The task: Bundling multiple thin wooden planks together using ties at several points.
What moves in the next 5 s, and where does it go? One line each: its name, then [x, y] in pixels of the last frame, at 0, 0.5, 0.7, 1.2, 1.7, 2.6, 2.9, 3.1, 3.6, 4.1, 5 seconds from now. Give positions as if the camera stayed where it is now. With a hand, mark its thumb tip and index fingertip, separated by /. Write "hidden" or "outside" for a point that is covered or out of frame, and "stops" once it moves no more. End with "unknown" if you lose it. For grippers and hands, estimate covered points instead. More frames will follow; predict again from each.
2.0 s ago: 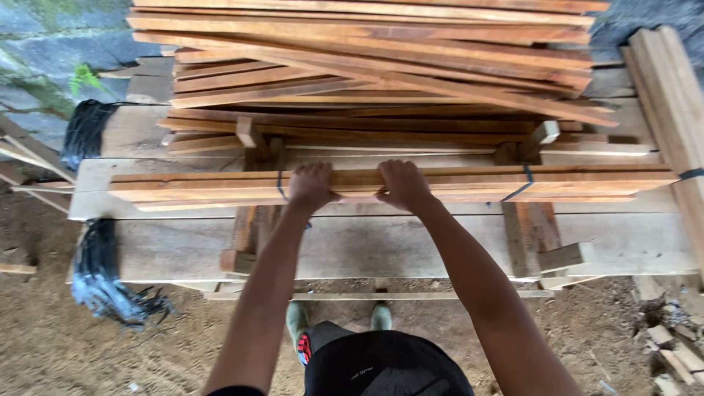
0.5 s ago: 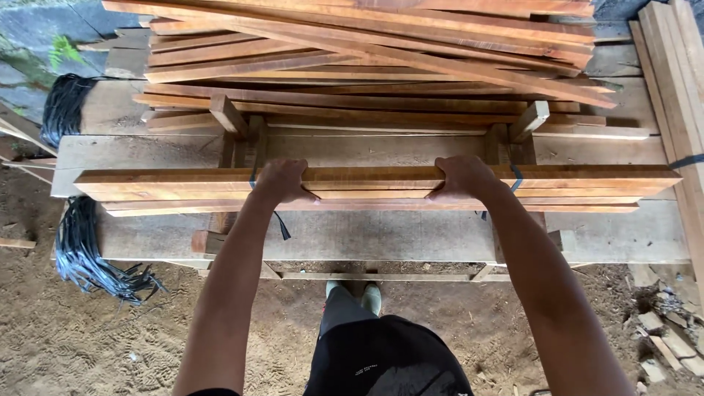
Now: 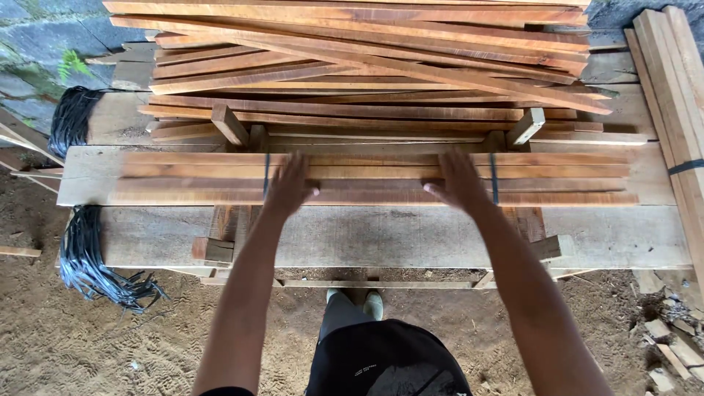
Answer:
tied bundle of thin wooden planks: [374, 179] [374, 178] [372, 176] [375, 179] [375, 178] [375, 182] [375, 182] [376, 183] [377, 173] [378, 162] [380, 173]
left hand: [319, 191]/[306, 155] [351, 190]/[340, 162] [365, 191]/[364, 165] [323, 194]/[311, 167] [331, 198]/[311, 168] [302, 201]/[312, 169] [300, 206]/[312, 168] [295, 207]/[313, 169] [292, 170]/[300, 162] [298, 173]/[306, 146] [371, 190]/[367, 164]
right hand: [426, 185]/[439, 152] [396, 182]/[401, 176] [370, 193]/[369, 167] [419, 188]/[434, 160] [419, 189]/[434, 160] [435, 216]/[435, 165] [448, 202]/[435, 165] [448, 202]/[437, 168] [460, 174]/[456, 159] [448, 171]/[454, 146] [393, 190]/[405, 167]

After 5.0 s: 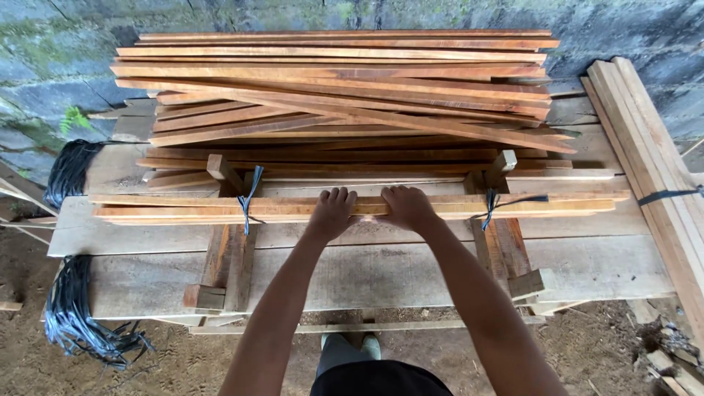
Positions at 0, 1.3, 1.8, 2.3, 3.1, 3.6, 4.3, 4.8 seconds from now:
tied bundle of thin wooden planks: [364, 206] [356, 203] [358, 204] [358, 202] [352, 199] [352, 197] [357, 217] [354, 217]
left hand: [356, 222]/[351, 197] [320, 216]/[302, 199] [320, 218]/[303, 199] [319, 219]/[299, 197] [321, 215]/[304, 194] [320, 210]/[312, 181] [322, 231]/[303, 208] [313, 214]/[303, 191]
right hand: [377, 222]/[387, 199] [402, 212]/[422, 195] [405, 214]/[421, 196] [408, 214]/[427, 195] [407, 208]/[425, 191] [407, 207]/[422, 190] [407, 229]/[428, 208] [407, 211]/[422, 182]

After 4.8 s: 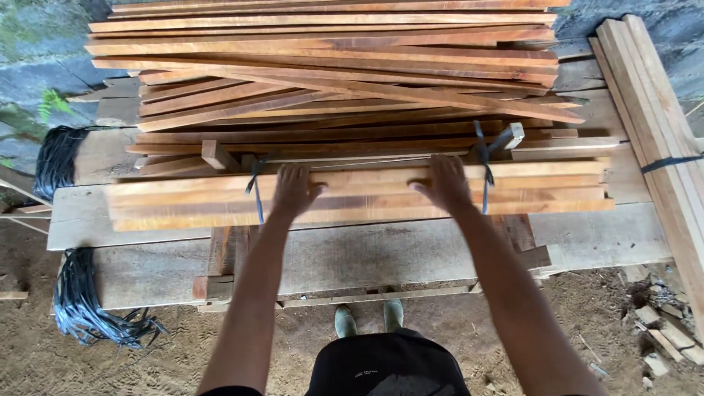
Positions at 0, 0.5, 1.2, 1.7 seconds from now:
left hand: [321, 191]/[309, 169] [321, 190]/[305, 166] [328, 202]/[325, 201] [313, 205]/[311, 215]
right hand: [415, 186]/[430, 156] [409, 181]/[423, 157] [405, 179]/[412, 163] [390, 161]/[400, 169]

